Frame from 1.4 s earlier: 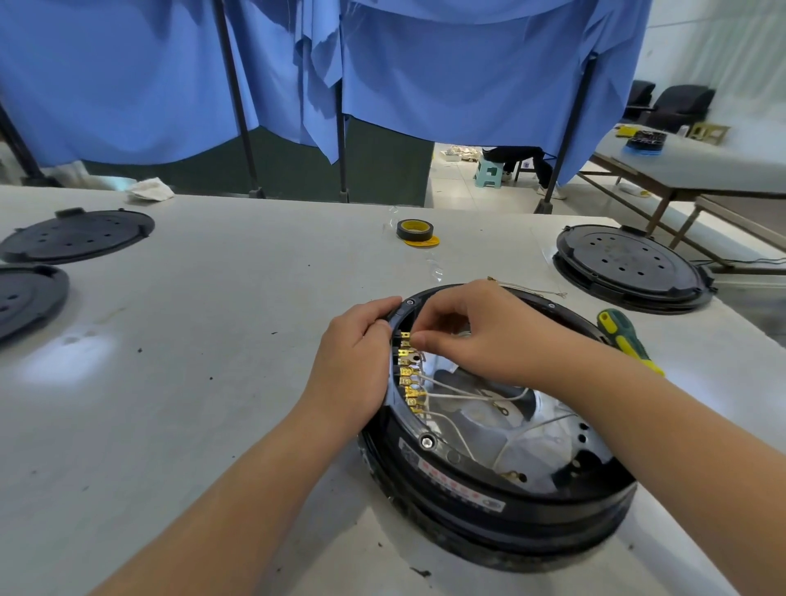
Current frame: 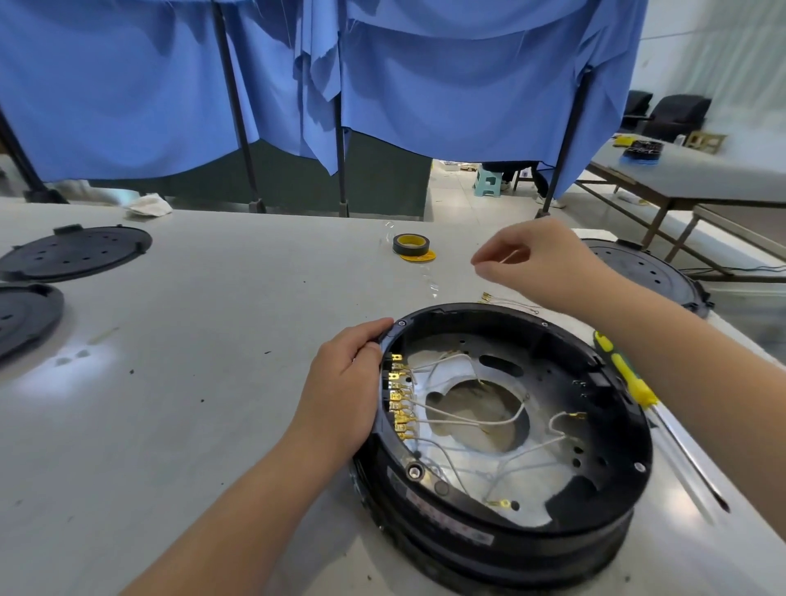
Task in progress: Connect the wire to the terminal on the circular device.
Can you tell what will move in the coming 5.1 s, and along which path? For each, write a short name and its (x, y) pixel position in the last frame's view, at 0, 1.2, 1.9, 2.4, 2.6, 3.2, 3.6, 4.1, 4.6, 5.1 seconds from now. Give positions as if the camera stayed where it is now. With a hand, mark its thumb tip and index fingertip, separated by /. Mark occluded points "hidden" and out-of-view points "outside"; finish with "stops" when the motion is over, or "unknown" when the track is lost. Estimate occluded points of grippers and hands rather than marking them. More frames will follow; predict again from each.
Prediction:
right hand: (476, 263)/(468, 265) (388, 401)/(396, 406) (390, 398)/(400, 407) (393, 397)/(403, 408) (395, 396)/(406, 402) (396, 397)/(409, 401) (403, 396)/(415, 401) (384, 399)/(386, 404) (389, 394)/(394, 399) (395, 396)/(406, 404)

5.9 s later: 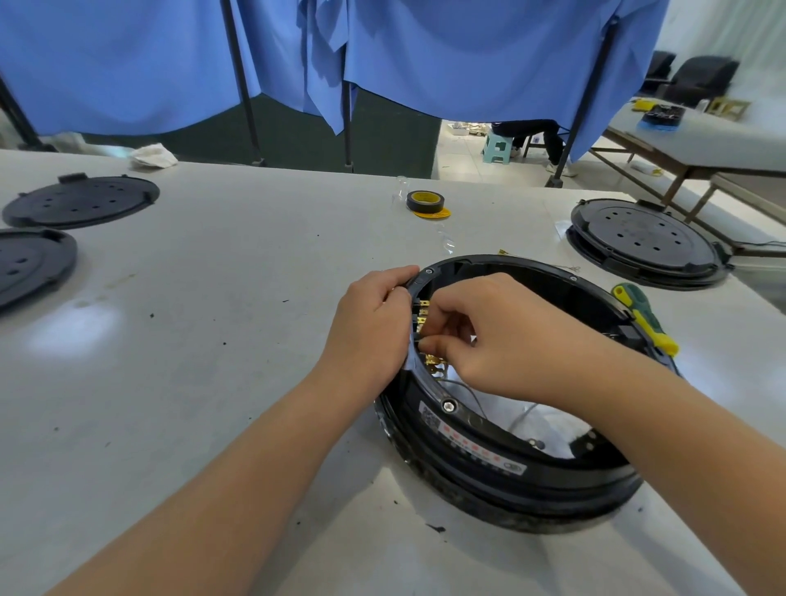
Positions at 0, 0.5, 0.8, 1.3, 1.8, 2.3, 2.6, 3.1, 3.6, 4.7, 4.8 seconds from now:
left hand: (397, 291)/(419, 264) (421, 299)/(416, 271) (425, 302)/(436, 282) (423, 302)/(431, 289) (425, 303)/(433, 298) (425, 303)/(431, 299) (427, 304)/(432, 296) (426, 303)/(432, 292) (425, 306)/(439, 298) (426, 308)/(429, 302) (426, 306)/(431, 300)
right hand: (420, 339)/(434, 347) (419, 346)/(426, 349) (419, 349)/(432, 356) (424, 348)/(438, 352) (427, 347)/(443, 351) (430, 349)/(448, 349) (431, 348)/(449, 352) (437, 353)/(434, 343) (454, 342)/(445, 345) (431, 348)/(436, 349) (442, 347)/(446, 342)

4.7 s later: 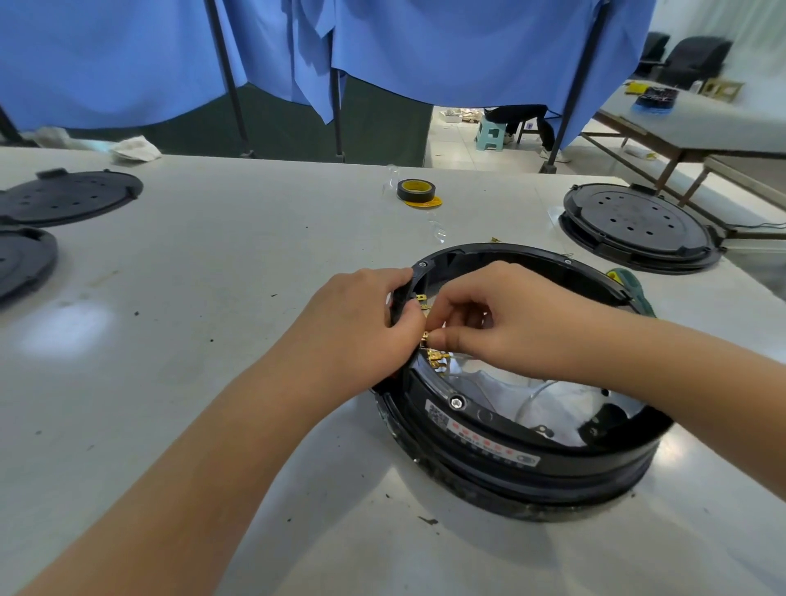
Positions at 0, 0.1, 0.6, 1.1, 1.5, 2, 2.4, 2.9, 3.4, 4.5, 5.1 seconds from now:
white wire with brass connector: (430, 337) (441, 337) (459, 338) hidden hidden hidden (475, 327) hidden hidden (481, 359) (448, 354)
left hand: (416, 299)/(419, 293) (416, 297)/(421, 291) (418, 296)/(428, 287) (415, 297)/(420, 289) (415, 296)/(421, 288) (417, 299)/(421, 289) (414, 297)/(419, 293) (414, 292)/(426, 288) (419, 292)/(433, 282) (422, 290)/(431, 268) (433, 311)/(434, 292)
right hand: (421, 340)/(427, 340) (432, 338)/(436, 332) (453, 333)/(482, 354) (416, 339)/(424, 342) (421, 337)/(429, 347) (421, 339)/(438, 346) (423, 340)/(436, 345) (428, 334)/(423, 349) (424, 335)/(434, 341) (444, 321)/(430, 322) (447, 360)/(430, 354)

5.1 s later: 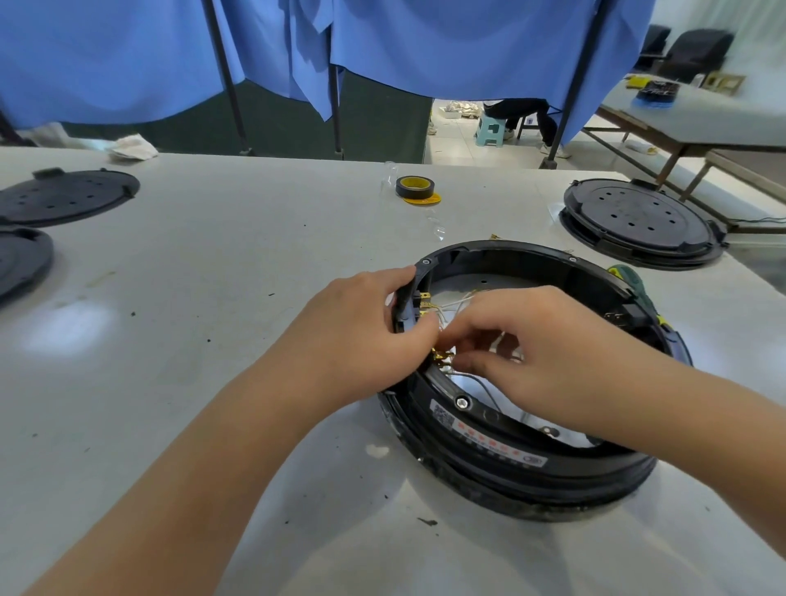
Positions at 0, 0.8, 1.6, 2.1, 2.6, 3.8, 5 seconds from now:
white wire with brass connector: (447, 354) (456, 356) (546, 224) (518, 244) hidden hidden hidden
left hand: (432, 310)/(432, 291) (419, 316)/(430, 300) (423, 299)/(428, 267) (413, 298)/(422, 266) (414, 291)/(423, 265) stops
right hand: (446, 360)/(429, 354) (464, 352)/(460, 365) (547, 229)/(546, 228) (515, 244)/(513, 240) (463, 227)/(454, 233) (433, 331)/(439, 336) (430, 316)/(495, 344)

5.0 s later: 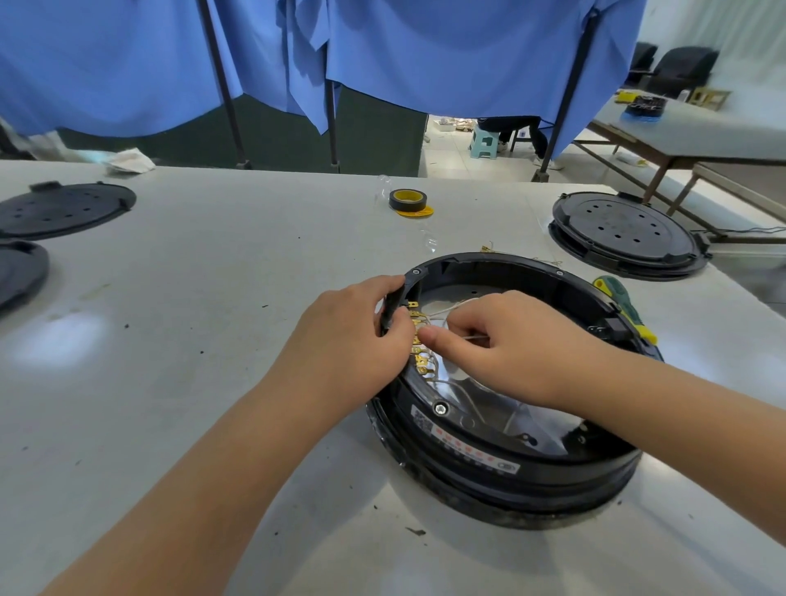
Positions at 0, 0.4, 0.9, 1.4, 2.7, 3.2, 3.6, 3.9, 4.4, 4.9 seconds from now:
white wire with brass connector: (473, 337) (461, 308) (455, 312) (454, 311) hidden hidden (462, 344) (463, 341) (464, 343) (456, 327)
right hand: (418, 327)/(482, 354) (428, 328)/(508, 349) (435, 336)/(502, 357) (438, 335)/(511, 347) (415, 346)/(433, 351) (424, 341)/(438, 349) (427, 343)/(440, 347) (431, 344)/(437, 347) (424, 340)/(413, 351) (416, 341)/(418, 354)

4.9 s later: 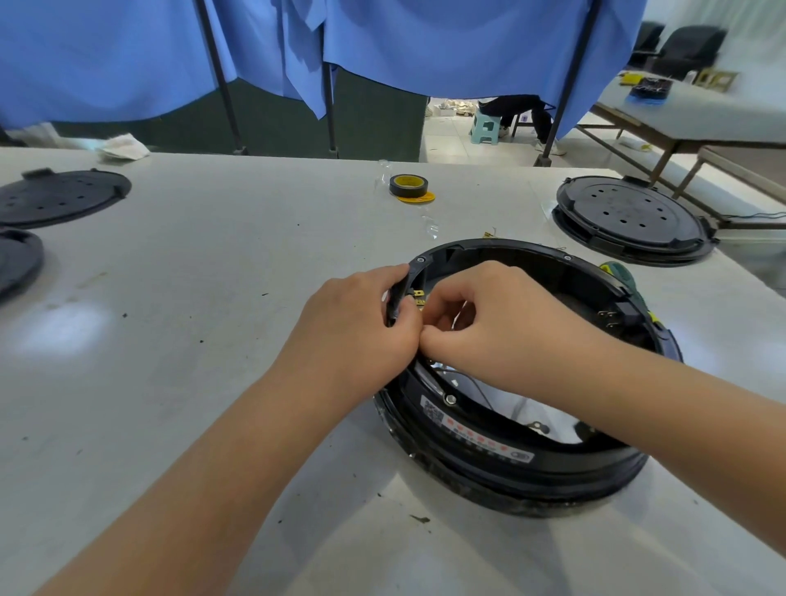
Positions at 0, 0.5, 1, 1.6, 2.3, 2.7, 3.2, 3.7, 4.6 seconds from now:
right hand: (419, 329)/(421, 342) (421, 329)/(425, 341) (420, 329)/(422, 342) (408, 328)/(405, 340) (416, 326)/(412, 338) (424, 324)/(419, 337) (425, 322)/(417, 336) (428, 322)/(413, 336) (428, 306)/(427, 312)

